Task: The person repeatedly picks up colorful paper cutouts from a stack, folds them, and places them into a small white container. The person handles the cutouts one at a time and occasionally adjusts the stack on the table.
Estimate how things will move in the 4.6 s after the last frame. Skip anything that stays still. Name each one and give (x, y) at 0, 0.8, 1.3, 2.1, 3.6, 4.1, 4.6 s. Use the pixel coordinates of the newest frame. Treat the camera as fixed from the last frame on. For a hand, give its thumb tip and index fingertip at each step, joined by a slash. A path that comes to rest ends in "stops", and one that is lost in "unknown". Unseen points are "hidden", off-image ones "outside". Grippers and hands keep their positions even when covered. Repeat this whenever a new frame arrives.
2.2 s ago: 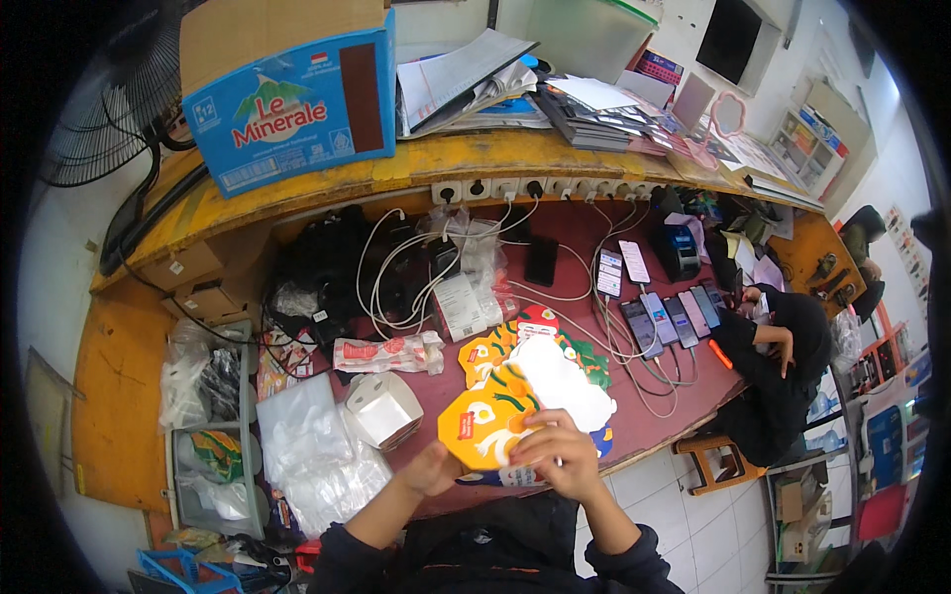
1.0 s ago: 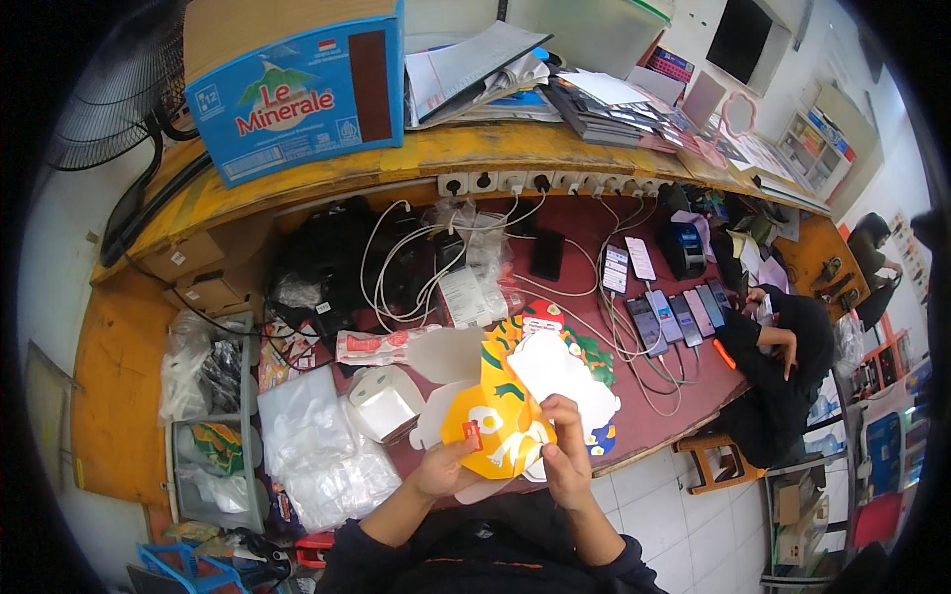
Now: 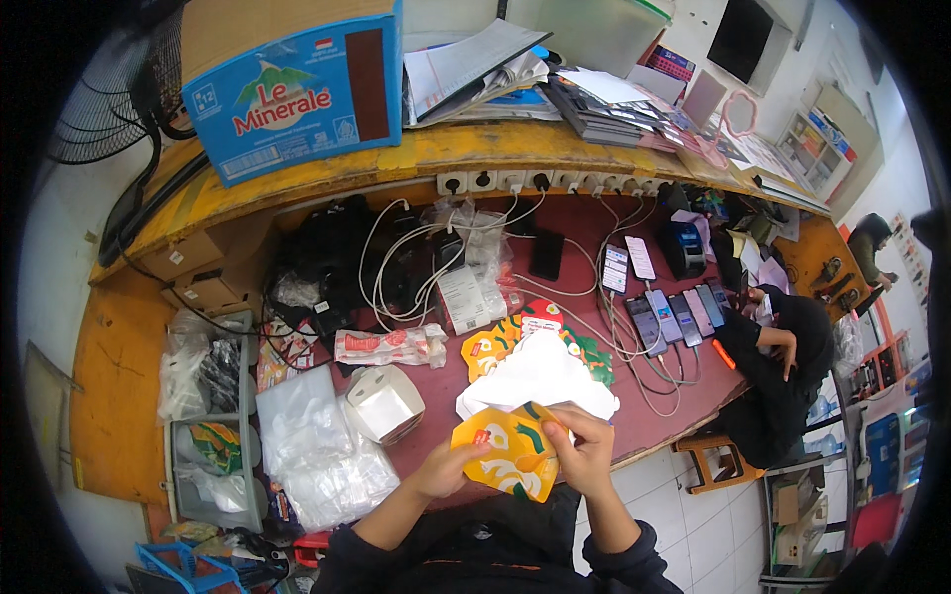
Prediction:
colorful paper box cutout: (508, 451) (501, 466) (472, 421) (446, 411) (384, 407) stops
colorful paper box cutout: (538, 380) (538, 380) (538, 380) (538, 380) (534, 395) (553, 413) (529, 407)
left hand: (486, 449)/(500, 428) (495, 452)/(509, 430) (510, 453)/(526, 428) (424, 448)/(440, 456) (575, 452)/(560, 430) (552, 419)/(555, 412) (486, 386)/(516, 388)
right hand: (541, 430)/(537, 410) (531, 477)/(521, 445) (520, 438)/(526, 394) (423, 440)/(408, 413) (626, 452)/(625, 446) (559, 421)/(580, 382) (537, 451)/(547, 446)

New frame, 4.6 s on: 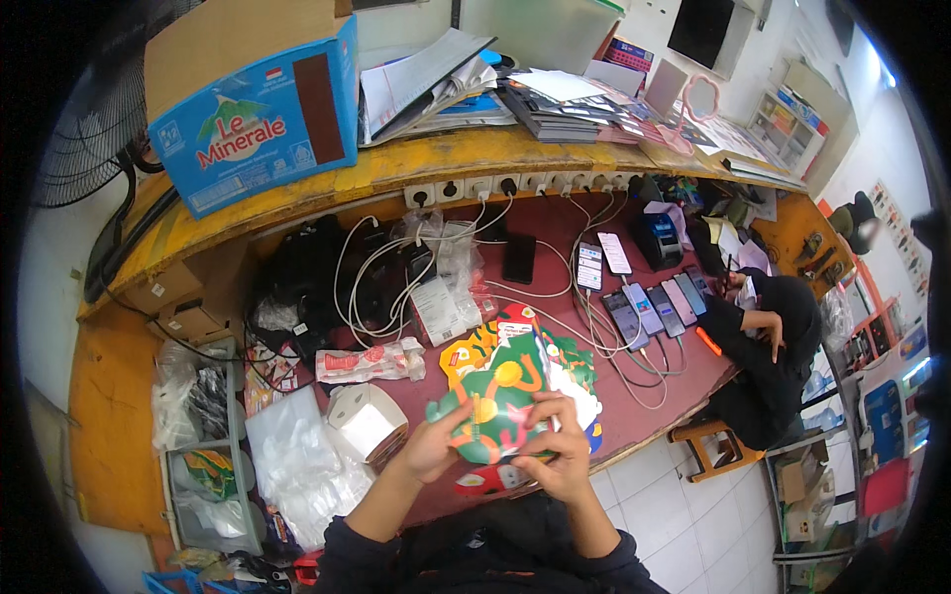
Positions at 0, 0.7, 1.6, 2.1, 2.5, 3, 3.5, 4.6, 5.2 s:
colorful paper box cutout: (498, 413) (471, 391) (484, 484) (478, 431) (501, 467) (477, 434) (476, 446) (482, 488) (478, 412)
left hand: (458, 395)/(490, 395) (443, 466)/(488, 421) (461, 477)/(486, 462) (495, 491)/(515, 433) (497, 491)/(512, 474) (458, 419)/(477, 417) (471, 453)/(488, 441) (462, 481)/(489, 450) (484, 466)/(486, 434)
right hand: (513, 456)/(522, 450) (498, 452)/(527, 401) (533, 459)/(515, 458) (524, 432)/(510, 412) (513, 457)/(509, 408) (512, 469)/(513, 464) (518, 457)/(523, 454) (530, 474)/(506, 466) (512, 405)/(511, 387)

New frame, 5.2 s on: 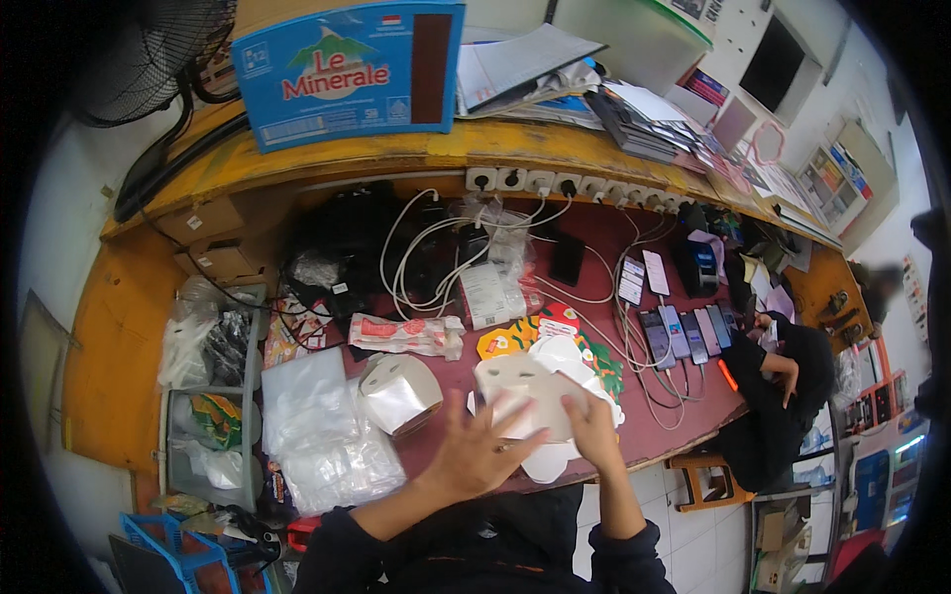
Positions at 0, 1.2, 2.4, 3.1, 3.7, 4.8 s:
colorful paper box cutout: (528, 401) (417, 391) (402, 396) stops
colorful paper box cutout: (571, 374) (571, 374) (536, 400) (535, 373) (559, 386) (548, 406)
left hand: (522, 455)/(535, 424) (374, 374)/(377, 368) (570, 454)/(567, 420) (551, 396)/(551, 394) (564, 379)/(559, 380) (527, 367)/(556, 379)
right hand: (556, 399)/(555, 382) (404, 392)/(408, 366) (588, 403)/(589, 392) (604, 430)/(609, 418) (584, 397)/(612, 369) (568, 440)/(573, 432)

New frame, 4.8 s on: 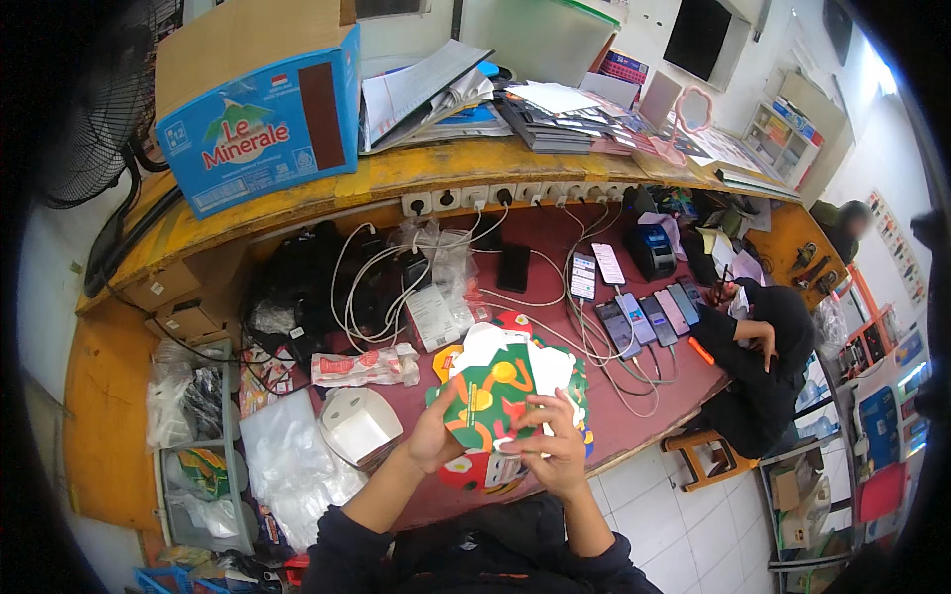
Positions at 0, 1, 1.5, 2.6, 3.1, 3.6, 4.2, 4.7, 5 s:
colorful paper box cutout: (498, 416) (484, 407) (494, 408) (484, 460) (485, 487) (470, 418) (479, 442) (480, 420) (464, 432)
left hand: (461, 382)/(497, 389) (453, 417)/(475, 403) (477, 447)/(490, 426) (452, 462)/(481, 446) (454, 473)/(485, 457) (488, 478)/(501, 424) (451, 452)/(476, 434) (460, 435)/(469, 420) (455, 471)/(480, 433)
right hand: (516, 448)/(518, 439) (531, 467)/(518, 445) (532, 442)/(544, 451) (516, 437)/(511, 408) (529, 461)/(512, 456) (517, 436)/(508, 416) (507, 464)/(500, 453) (511, 442)/(522, 451) (500, 463)/(513, 427)

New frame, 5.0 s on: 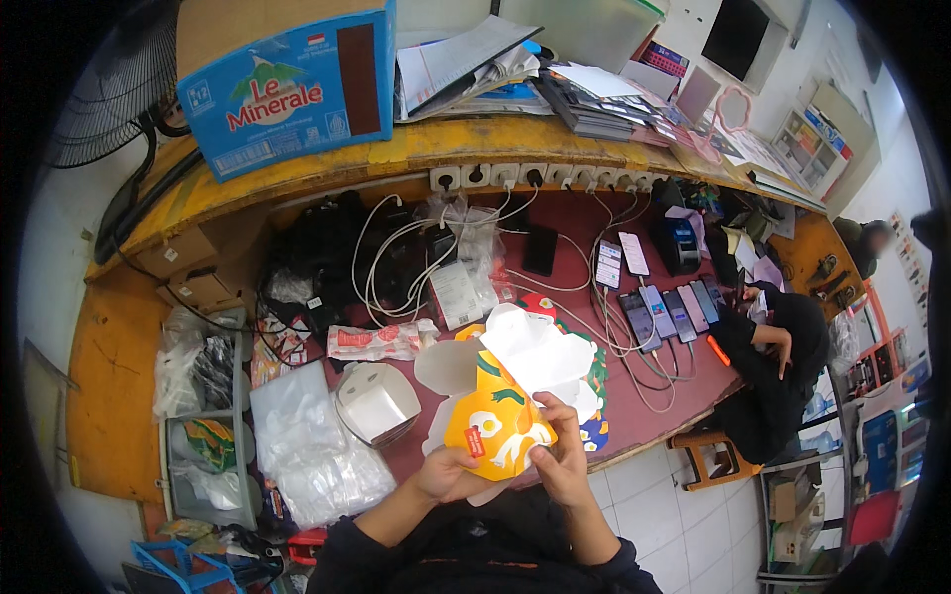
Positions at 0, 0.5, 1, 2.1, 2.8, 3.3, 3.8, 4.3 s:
colorful paper box cutout: (487, 416) (501, 446) (492, 460) (413, 376) (383, 400) stops
colorful paper box cutout: (538, 359) (538, 359) (538, 359) (538, 359) (538, 359) (513, 377) (523, 382) (567, 408)
left hand: (477, 457)/(504, 418) (478, 448)/(495, 434) (476, 444)/(495, 422) (385, 395)/(371, 343) (347, 363)/(343, 365) (560, 433)/(542, 393) (567, 420)/(549, 403) (537, 408)/(551, 397)
right hand: (523, 450)/(539, 414) (536, 433)/(527, 416) (525, 475)/(516, 443) (397, 390)/(386, 359) (383, 425)/(372, 396) (596, 420)/(596, 412) (585, 423)/(592, 410) (538, 409)/(561, 376)

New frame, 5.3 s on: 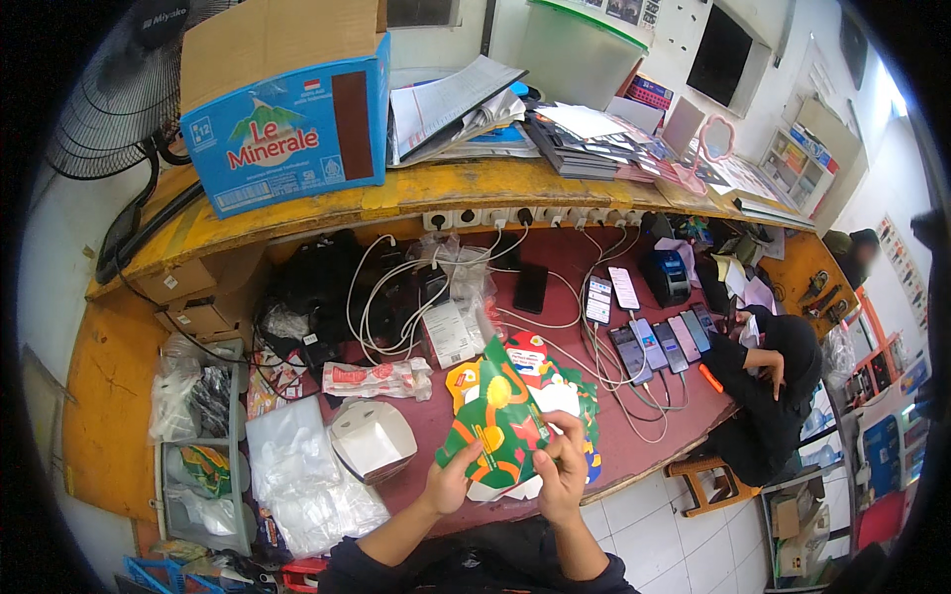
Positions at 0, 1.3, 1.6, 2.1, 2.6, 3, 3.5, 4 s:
colorful paper box cutout: (498, 422) (491, 496) (501, 513) (491, 453) (504, 489) (491, 465) (503, 453) (486, 448)
left hand: (475, 442)/(494, 428) (467, 488)/(493, 472) (471, 500)/(506, 481) (507, 505)/(525, 455) (494, 511)/(507, 501) (465, 437)/(495, 443) (482, 458)/(494, 451) (478, 466)/(490, 444)
right hand: (534, 450)/(546, 464) (542, 480)/(533, 474) (553, 489)/(539, 485) (547, 461)/(539, 441) (513, 491)/(509, 457) (518, 497)/(518, 488) (542, 472)/(548, 480) (523, 474)/(533, 477)

